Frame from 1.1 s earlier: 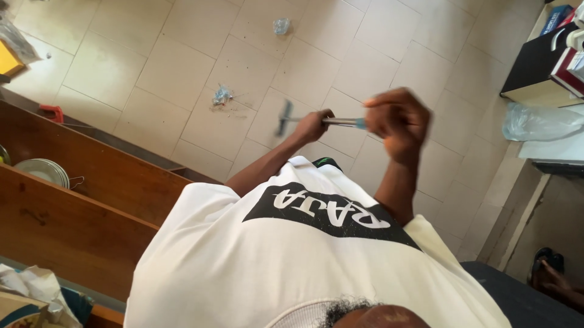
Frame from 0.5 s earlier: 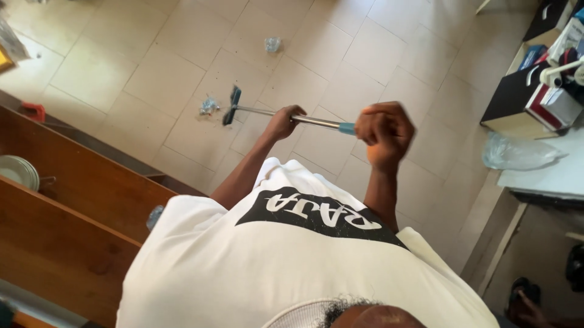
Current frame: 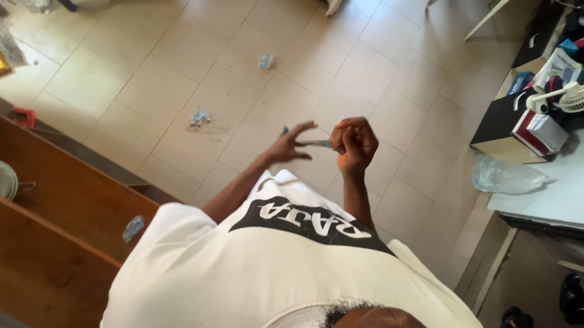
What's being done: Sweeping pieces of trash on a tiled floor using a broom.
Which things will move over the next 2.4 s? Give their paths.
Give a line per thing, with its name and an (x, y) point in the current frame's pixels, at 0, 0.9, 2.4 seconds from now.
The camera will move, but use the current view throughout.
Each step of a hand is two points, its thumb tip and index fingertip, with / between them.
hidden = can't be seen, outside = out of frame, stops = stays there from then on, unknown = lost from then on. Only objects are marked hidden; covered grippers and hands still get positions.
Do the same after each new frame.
broom with metal handle and blue head: (310, 143) (305, 134) (257, 126)
left hand: (311, 159)/(317, 123) (305, 143)/(289, 109) (271, 142)/(274, 101)
right hand: (350, 126)/(340, 128) (331, 111)/(321, 114) (249, 93)/(242, 97)

